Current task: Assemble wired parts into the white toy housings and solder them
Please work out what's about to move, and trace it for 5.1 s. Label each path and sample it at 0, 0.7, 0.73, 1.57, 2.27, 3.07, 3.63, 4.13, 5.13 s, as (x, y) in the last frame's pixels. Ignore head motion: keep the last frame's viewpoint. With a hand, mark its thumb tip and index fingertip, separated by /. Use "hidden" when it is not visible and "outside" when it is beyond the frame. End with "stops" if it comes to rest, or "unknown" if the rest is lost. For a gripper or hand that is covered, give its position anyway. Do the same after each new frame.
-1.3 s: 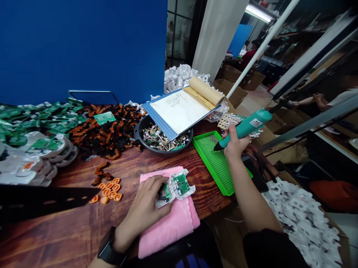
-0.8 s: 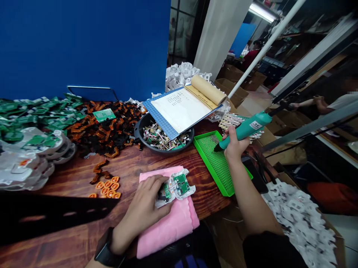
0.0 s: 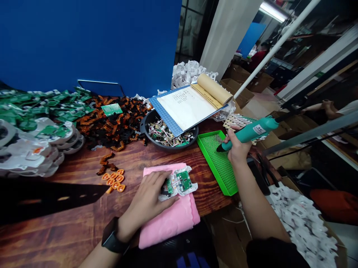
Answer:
teal electric screwdriver: (250, 132) (227, 145) (227, 145) (232, 144) (255, 133) (253, 156) (239, 168) (246, 152) (256, 132)
right hand: (229, 130)/(232, 130) (199, 145)/(204, 145) (199, 145)/(204, 145) (214, 141)/(215, 140) (238, 128)/(240, 131) (231, 151)/(229, 153) (207, 168)/(210, 169) unknown

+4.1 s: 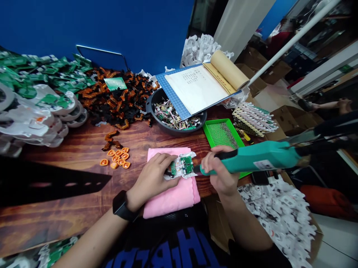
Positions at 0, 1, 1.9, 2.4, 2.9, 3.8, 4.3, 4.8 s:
teal electric screwdriver: (259, 140) (270, 121) (262, 136) (221, 140) (219, 140) (274, 127) (275, 126) (299, 134)

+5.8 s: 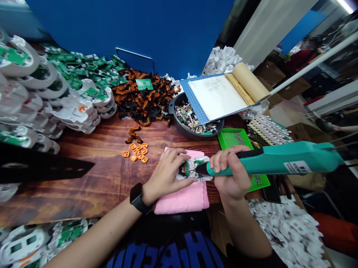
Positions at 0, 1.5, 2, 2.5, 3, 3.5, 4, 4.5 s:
teal electric screwdriver: (271, 160) (256, 160) (254, 161) (281, 148) (298, 140) (292, 139) (311, 147) (245, 139)
right hand: (229, 154)/(232, 155) (216, 157)/(219, 156) (211, 160)/(215, 158) unknown

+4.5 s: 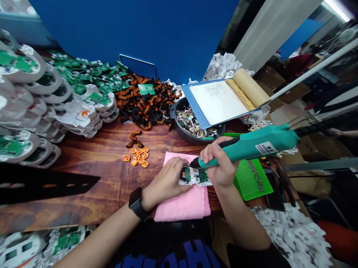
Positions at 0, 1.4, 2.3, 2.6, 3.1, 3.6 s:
teal electric screwdriver: (247, 147) (303, 146) (318, 151) (322, 165) (259, 170) (253, 180)
right hand: (213, 145)/(217, 145) (282, 135)/(282, 140) (294, 137)/(294, 143) (294, 151)/(284, 152) (222, 168)/(224, 166) (206, 178)/(210, 170)

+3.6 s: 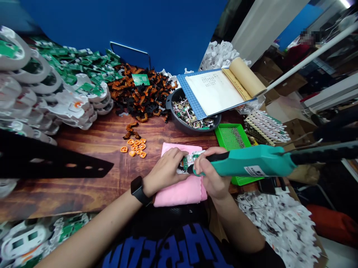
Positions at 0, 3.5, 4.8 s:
teal electric screwdriver: (243, 162) (268, 155) (268, 155)
white toy housing with green board and orange button: hidden (156, 168) (179, 178)
left hand: (188, 174)/(189, 157) (143, 194)/(164, 181) (195, 192)/(185, 161)
right hand: (200, 163)/(205, 156) (214, 126)/(216, 125) (215, 191)/(219, 198)

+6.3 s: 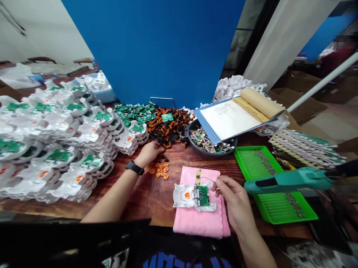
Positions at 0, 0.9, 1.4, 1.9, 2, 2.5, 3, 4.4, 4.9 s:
small tan circuit board with white wire: (199, 176) (189, 176) (188, 177) (192, 182) stops
orange and black curved plastic piece: (163, 156) (184, 178) (183, 179) (188, 181) stops
left hand: (165, 150)/(161, 150) (187, 176)/(182, 173) (186, 175)/(182, 172) (191, 179)/(185, 176) (190, 179)/(185, 176) (191, 178)/(186, 176) (191, 176)/(187, 178) (195, 179)/(189, 178) (193, 183)/(186, 177)
right hand: (217, 181)/(215, 184) (208, 180)/(208, 185) (208, 183)/(206, 186) (198, 184)/(195, 179) (198, 185)/(196, 177) (195, 180)/(192, 172) (194, 180)/(192, 172) (198, 181)/(197, 189) (197, 180)/(195, 190)

